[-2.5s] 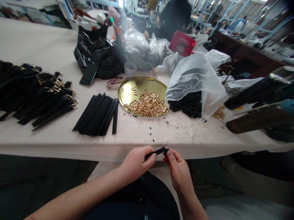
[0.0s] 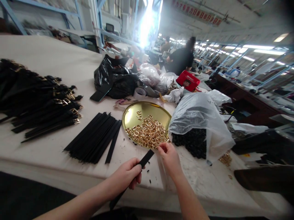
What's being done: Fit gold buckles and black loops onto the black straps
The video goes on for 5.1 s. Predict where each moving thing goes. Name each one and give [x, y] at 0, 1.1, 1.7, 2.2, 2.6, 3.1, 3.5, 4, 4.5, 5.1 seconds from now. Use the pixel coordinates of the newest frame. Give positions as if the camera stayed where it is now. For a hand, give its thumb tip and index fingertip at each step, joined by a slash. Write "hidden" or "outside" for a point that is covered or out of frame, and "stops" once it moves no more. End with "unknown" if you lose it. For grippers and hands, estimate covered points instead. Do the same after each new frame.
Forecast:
black strap: [142, 164] [144, 199] [154, 180] [149, 189] [153, 196] [154, 190] [151, 191] [155, 199] [151, 203] [150, 194]
gold buckle: [158, 147] [159, 180] [168, 176] [153, 187] [156, 196] [158, 189] [155, 190] [156, 198] [156, 201] [157, 192]
left hand: [143, 166]/[142, 171] [160, 184]/[161, 186] [157, 181]/[152, 184] [157, 192]/[154, 193] [156, 199]/[153, 197] [158, 193]/[155, 192] [158, 200]/[154, 200] [159, 204]/[152, 206] [159, 212]/[156, 213] [157, 199]/[154, 202]
right hand: [158, 146]/[159, 147] [160, 187]/[159, 176] [171, 178]/[169, 170] [157, 191]/[155, 182] [166, 195]/[161, 196] [166, 188]/[162, 193] [161, 188]/[161, 193] [163, 195]/[161, 203] [162, 202]/[163, 210] [161, 199]/[162, 201]

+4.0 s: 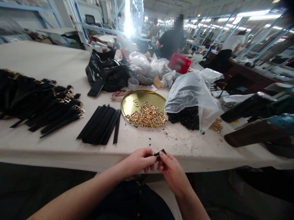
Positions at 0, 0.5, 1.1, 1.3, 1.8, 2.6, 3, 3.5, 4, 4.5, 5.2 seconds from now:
black strap: [155, 157] [152, 160] [152, 157] [152, 152] [154, 144] [160, 138] [159, 146] [155, 146] [153, 144] [153, 147] [153, 161]
gold buckle: [155, 156] [156, 158] [157, 155] [157, 151] hidden hidden hidden hidden [157, 144] [157, 146] [165, 161]
small black loop: hidden hidden hidden hidden hidden [175, 136] [170, 142] [162, 144] [162, 143] hidden hidden
left hand: [158, 159]/[154, 162] [159, 164]/[157, 166] [158, 158]/[156, 162] [159, 155]/[156, 158] [156, 145]/[154, 150] [164, 139]/[161, 143] [161, 147]/[158, 151] [158, 147]/[157, 153] [155, 145]/[157, 139] [158, 149]/[157, 143] [157, 164]/[155, 162]
right hand: [160, 152]/[160, 159] [160, 157]/[162, 163] [160, 157]/[161, 159] [161, 153]/[161, 155] [181, 130]/[179, 132] [178, 136]/[174, 130] [174, 141]/[173, 139] [164, 144]/[165, 144] [160, 143]/[161, 144] [173, 145]/[164, 148] [164, 165]/[163, 165]

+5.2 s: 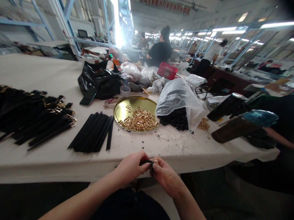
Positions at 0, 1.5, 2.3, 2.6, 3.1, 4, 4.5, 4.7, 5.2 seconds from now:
black strap: [145, 163] [144, 170] [144, 173] [144, 171] [145, 172] [145, 171] [145, 167] [144, 167] [146, 169]
gold buckle: [156, 161] [156, 168] [157, 175] [156, 174] [158, 172] [157, 172] [156, 165] [155, 166] [156, 168]
left hand: [149, 165]/[147, 164] [144, 174]/[144, 177] [144, 174]/[143, 178] [145, 170]/[145, 174] [144, 172]/[145, 175] [146, 173]/[147, 173] [147, 166]/[147, 166] [145, 167]/[146, 167] [144, 168]/[144, 173]
right hand: [154, 165]/[155, 166] [147, 167]/[149, 165] [149, 172]/[148, 172] [149, 170]/[146, 170] [150, 173]/[150, 165] [152, 173]/[152, 168] [153, 167]/[153, 162] [149, 168]/[150, 166] [149, 172]/[147, 161]

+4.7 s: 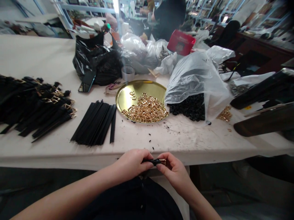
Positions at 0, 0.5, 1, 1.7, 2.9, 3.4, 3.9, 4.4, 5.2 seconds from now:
black strap: [151, 161] [153, 165] [154, 138] [154, 135] stops
black strap: [113, 127] [113, 127] [113, 127] [116, 142] [147, 146] [146, 150] [156, 150] [152, 152] [147, 146]
gold buckle: [164, 161] [165, 165] [169, 151] [173, 136] stops
small black loop: hidden hidden hidden hidden [175, 113] [172, 120] [171, 141] [166, 145] [150, 144]
left hand: [153, 165]/[154, 164] [152, 167]/[151, 171] [133, 138]/[131, 136] [116, 149]/[123, 135] [153, 140]/[156, 139] [153, 142]/[155, 142] [158, 151]/[158, 157] [154, 153]/[153, 161] [145, 149]/[149, 152]
right hand: [157, 165]/[158, 162] [157, 171]/[155, 159] [163, 147]/[163, 137] [171, 138]/[174, 134] [177, 116]/[176, 111] [174, 121]/[171, 119] [172, 141]/[172, 142] [167, 146]/[166, 142] [148, 146]/[149, 143]

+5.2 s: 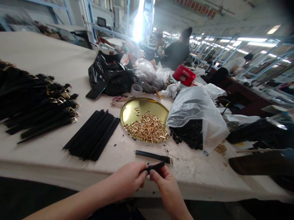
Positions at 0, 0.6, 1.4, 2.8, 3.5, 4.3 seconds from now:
black strap: [147, 170] [141, 152] [148, 173] [153, 176] [150, 187] [158, 196]
gold buckle: hidden hidden [161, 182] [152, 174] [152, 184] [156, 200]
left hand: [146, 175]/[149, 179] [142, 153]/[142, 159] [157, 179]/[154, 180] [156, 179]/[151, 183] [156, 190]/[151, 193] [159, 194]/[153, 199]
right hand: [150, 171]/[150, 167] [158, 134]/[156, 135] [156, 192]/[154, 187] [157, 177]/[155, 181] [159, 191]/[158, 191] [154, 204]/[156, 198]

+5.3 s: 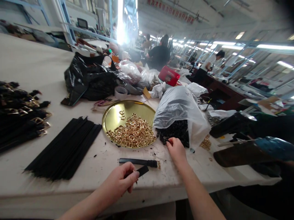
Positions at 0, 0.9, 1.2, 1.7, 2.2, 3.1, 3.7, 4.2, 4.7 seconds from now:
black strap: [138, 173] [134, 207] [128, 212] [130, 193] [130, 186] [132, 218] [130, 216] [132, 204] [132, 202]
gold buckle: hidden [129, 200] [130, 196] [131, 190] [133, 184] [142, 215] [152, 212] [152, 201] [152, 203]
small black loop: [167, 142] [150, 207] [145, 211] [145, 190] [140, 184] hidden hidden hidden hidden
left hand: [140, 173]/[134, 179] [137, 208]/[133, 209] [134, 218]/[133, 218] [135, 196]/[133, 200] [136, 190]/[134, 190] outside/[134, 213] outside/[139, 211] [135, 211]/[133, 209] [135, 211]/[134, 207]
right hand: [167, 141]/[168, 142] [150, 213]/[140, 197] [147, 215]/[138, 200] [149, 190]/[147, 190] [140, 185]/[139, 181] outside [140, 215]/[144, 204] [140, 200]/[143, 198] [141, 200]/[143, 197]

